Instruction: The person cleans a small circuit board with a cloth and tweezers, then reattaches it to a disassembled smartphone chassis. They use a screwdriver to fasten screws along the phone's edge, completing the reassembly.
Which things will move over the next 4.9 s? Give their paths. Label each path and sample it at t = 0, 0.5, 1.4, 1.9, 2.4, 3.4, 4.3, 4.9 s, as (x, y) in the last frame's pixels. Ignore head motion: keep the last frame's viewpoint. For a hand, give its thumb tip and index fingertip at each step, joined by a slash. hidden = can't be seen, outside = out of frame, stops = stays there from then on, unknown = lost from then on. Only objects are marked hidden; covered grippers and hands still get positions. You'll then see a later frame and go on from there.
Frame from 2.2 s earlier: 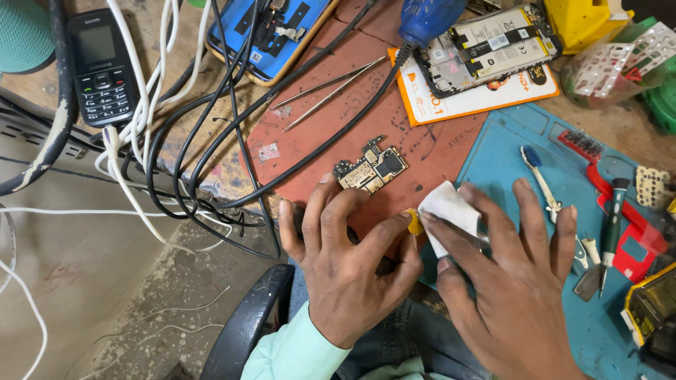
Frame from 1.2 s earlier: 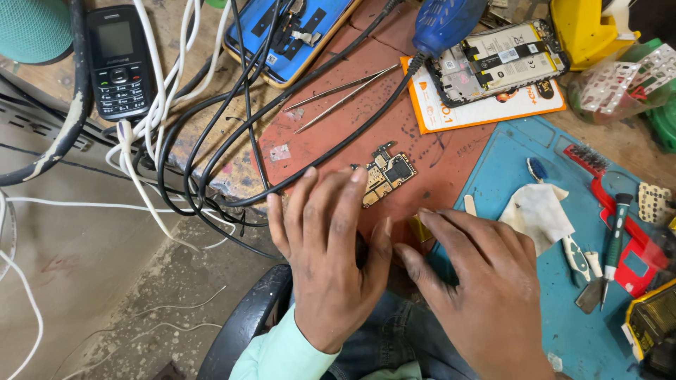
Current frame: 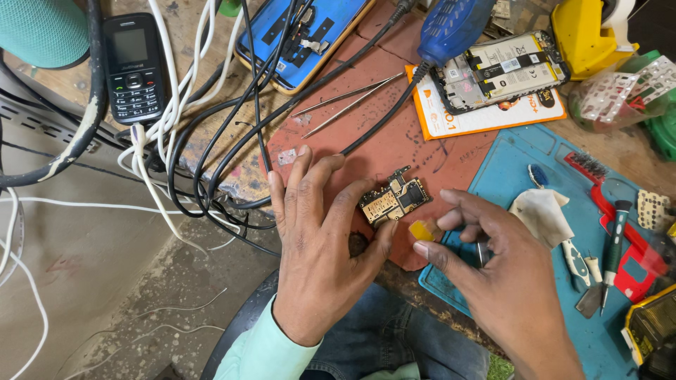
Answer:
small phone circuit board: (394, 199) (391, 202) (399, 213) (399, 213) (399, 213) (399, 213) (386, 205) (384, 202)
small metal shield plate with pink pad: (425, 230) (429, 232) (448, 266) (447, 306) (431, 305) (437, 259) (417, 208) (414, 209)
left hand: (389, 228)/(369, 181) (389, 230)/(368, 188) (433, 308)/(413, 275) (446, 357)/(437, 280) (419, 349)/(432, 273) (399, 267)/(392, 259) (395, 237)/(380, 202) (393, 235)/(383, 209)
right hand: (425, 251)/(448, 199) (434, 248)/(446, 197) (447, 280)/(489, 272) (501, 353)/(509, 322) (549, 359)/(468, 340) (466, 269)/(461, 255) (429, 207)/(424, 186) (422, 208)/(433, 170)

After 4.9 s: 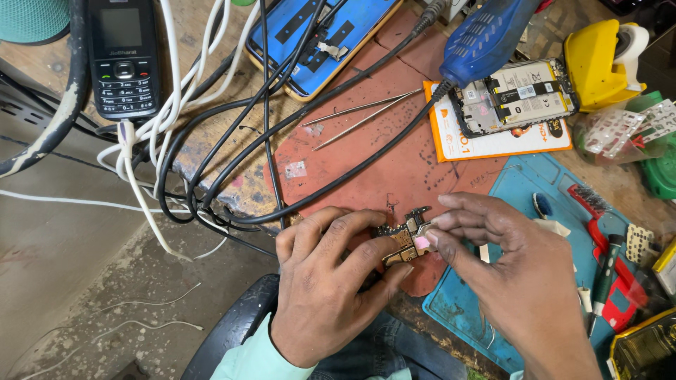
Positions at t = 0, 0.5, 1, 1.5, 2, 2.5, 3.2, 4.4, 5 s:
small phone circuit board: (406, 240) (406, 237) (411, 237) (417, 257) (412, 307) (406, 318) (419, 331) (420, 352) (421, 332)
small metal shield plate with pink pad: (425, 239) (425, 238) (428, 236) (437, 260) hidden hidden hidden hidden hidden
left hand: (406, 269)/(399, 242) (404, 268)/(412, 246) (405, 267)/(407, 235) (413, 284)/(396, 222) (413, 329)/(408, 306) (407, 338)/(402, 317) (423, 363)/(413, 310) (400, 356)/(410, 325) (399, 339)/(397, 315)
right hand: (433, 239)/(446, 200) (431, 241)/(444, 218) (433, 241)/(443, 209) (454, 262)/(451, 235) (453, 320)/(453, 288) (448, 334)/(453, 301) (452, 338)/(450, 312) (437, 345)/(449, 328) (422, 324)/(439, 311)

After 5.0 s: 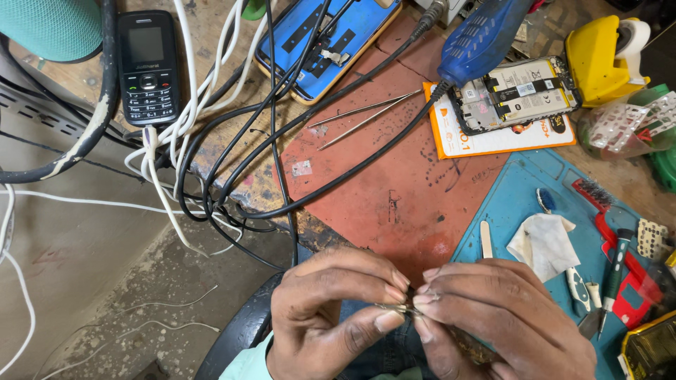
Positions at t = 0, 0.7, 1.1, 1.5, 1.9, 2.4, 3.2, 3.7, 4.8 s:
small phone circuit board: (408, 308) (452, 293) (442, 295) (428, 265) (423, 244) (419, 243) (422, 233) (422, 231) (421, 227)
white cleaning cloth: (544, 245) (544, 245) (544, 245) (544, 245) (544, 245) (555, 246) (537, 267) (560, 294) (439, 260)
left hand: (392, 320)/(391, 298) (406, 305)/(406, 280) (397, 303)/(393, 287) (392, 282)/(395, 268) (419, 274)/(414, 227) (394, 275)/(391, 222) (410, 271)/(387, 226) (412, 271)/(388, 222) (399, 270)/(385, 225)
right hand: (415, 307)/(429, 293) (455, 319)/(498, 253) (438, 315)/(481, 258) (450, 295)/(491, 234) (518, 265)/(550, 235) (545, 264)/(594, 228) (534, 275)/(551, 251) (565, 266)/(565, 284) (419, 311)/(413, 252)

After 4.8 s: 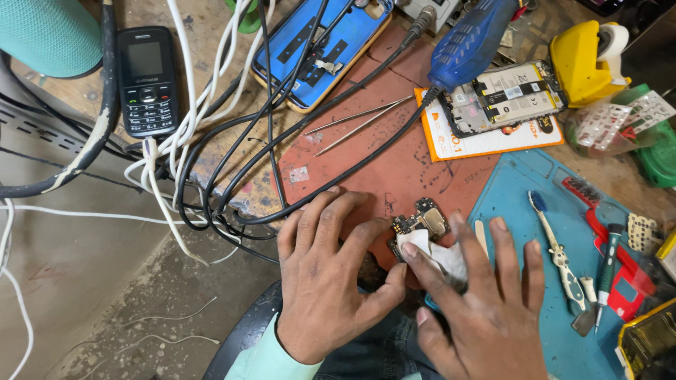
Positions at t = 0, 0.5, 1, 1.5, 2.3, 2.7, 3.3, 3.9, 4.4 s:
small phone circuit board: (418, 227) (414, 235) (414, 235) (414, 235) (419, 233) (420, 233) (422, 239) (462, 269) (451, 267)
white cleaning cloth: (435, 256) (448, 252) (450, 257) (456, 249) (447, 271) (445, 276) (525, 229) stops
left hand: (398, 270)/(382, 226) (401, 274)/(385, 229) (401, 273)/(385, 231) (401, 275)/(386, 231) (400, 271)/(384, 230) (407, 272)/(386, 224) (415, 276)/(392, 231) (446, 311)/(427, 258) (435, 308)/(411, 259)
right hand: (420, 309)/(411, 251) (423, 304)/(414, 240) (428, 304)/(418, 242) (436, 298)/(429, 239) (455, 285)/(460, 268) (445, 292)/(451, 270) (581, 276)/(621, 257) (560, 240)/(567, 209) (523, 173)/(525, 163)

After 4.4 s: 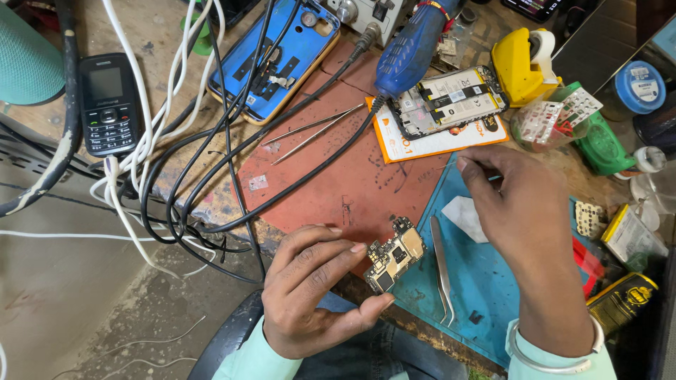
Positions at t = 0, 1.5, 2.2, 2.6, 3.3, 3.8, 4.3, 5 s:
small phone circuit board: (395, 255) (380, 241) (380, 240) (380, 241) (378, 242) (376, 242) (381, 242) (602, 123)
left hand: (385, 296)/(356, 250) (382, 276)/(351, 235) (385, 275)/(352, 234) (385, 275)/(353, 234) (383, 276)/(351, 233) (376, 278)/(346, 236) (378, 281)/(344, 233) (485, 138)/(497, 72)
right hand: (464, 166)/(468, 157) (464, 176)/(460, 166) (466, 173)/(462, 160) (467, 175)/(472, 149) (460, 178)/(475, 141) (466, 183)/(477, 152) (438, 202)/(434, 174) (626, 143)/(627, 139)

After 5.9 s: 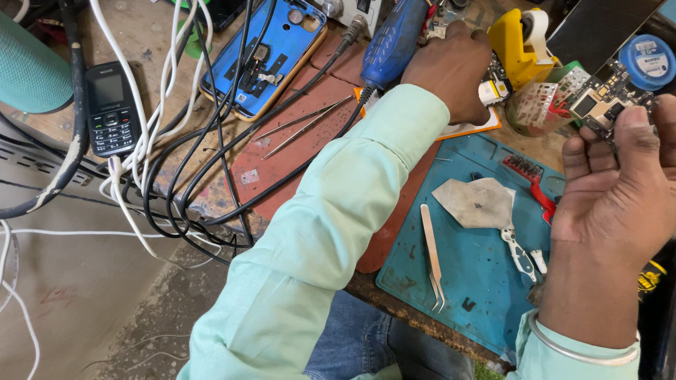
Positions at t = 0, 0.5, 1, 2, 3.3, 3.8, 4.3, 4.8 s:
small phone circuit board: (610, 101) (612, 102) outside (479, 160) (533, 137) (534, 139) (533, 137) (437, 160)
disassembled smartphone chassis: (488, 82) (492, 77) (538, 84) (457, 152) (478, 139) (475, 142) (472, 140) (377, 158)
left hand: (476, 115)/(472, 52) (482, 121)/(491, 29) (529, 135)/(551, 30) (446, 204)/(495, 109) (401, 73)/(365, 57) (398, 70)/(365, 72) (396, 70)/(363, 65) (306, 194)/(340, 146)
right hand: (629, 125)/(657, 113) (634, 126)/(660, 119) outside (516, 145)/(524, 107) (573, 129)/(607, 99) (576, 131)/(608, 103) (575, 131)/(609, 100) (472, 159)/(499, 127)

